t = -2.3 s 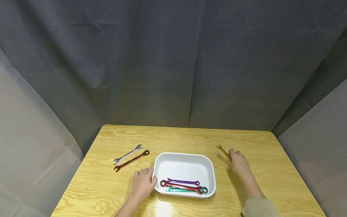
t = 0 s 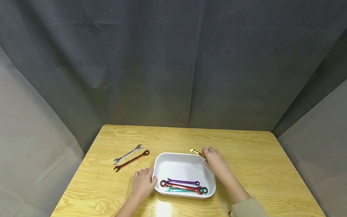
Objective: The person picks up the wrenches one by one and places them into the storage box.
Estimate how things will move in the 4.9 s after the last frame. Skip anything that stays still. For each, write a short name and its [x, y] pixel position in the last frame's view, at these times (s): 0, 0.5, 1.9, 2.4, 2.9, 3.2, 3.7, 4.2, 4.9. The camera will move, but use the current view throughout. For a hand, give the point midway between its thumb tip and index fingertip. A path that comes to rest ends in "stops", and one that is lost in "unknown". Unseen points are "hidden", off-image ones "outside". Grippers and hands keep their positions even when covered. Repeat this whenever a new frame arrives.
gold ratchet wrench: [206, 157] [201, 159] [193, 164] [192, 167] [191, 170] [191, 172] [190, 174] [189, 176] [189, 178]
right hand: [208, 156] [204, 157] [197, 162] [195, 166] [194, 169] [194, 170] [194, 172] [193, 174] [193, 176]

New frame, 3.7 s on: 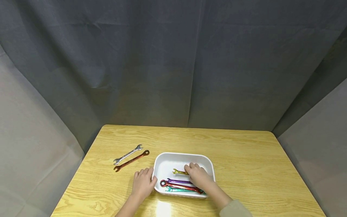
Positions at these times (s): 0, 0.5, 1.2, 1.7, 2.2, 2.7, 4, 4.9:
right hand: [193, 171] [192, 174] [192, 176] [193, 177] [192, 177] [191, 177] [209, 164] [215, 170]

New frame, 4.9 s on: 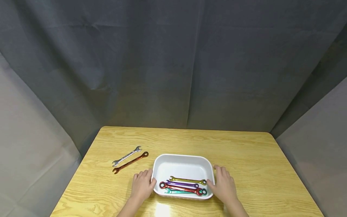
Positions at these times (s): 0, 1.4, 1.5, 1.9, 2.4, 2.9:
left hand: [160, 172] [160, 172] [160, 172] [159, 173] [155, 170] [148, 165]

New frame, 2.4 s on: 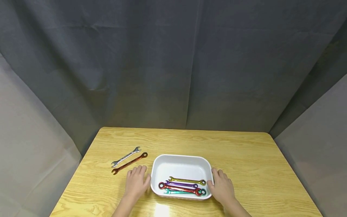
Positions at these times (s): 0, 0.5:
left hand: [154, 171] [147, 166]

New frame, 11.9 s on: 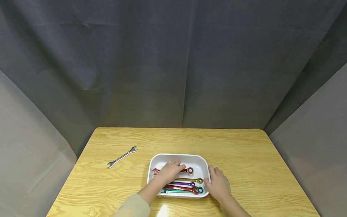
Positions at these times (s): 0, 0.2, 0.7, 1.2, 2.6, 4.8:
left hand: [186, 169] [186, 170] [186, 173] [185, 173] [186, 172] [162, 152]

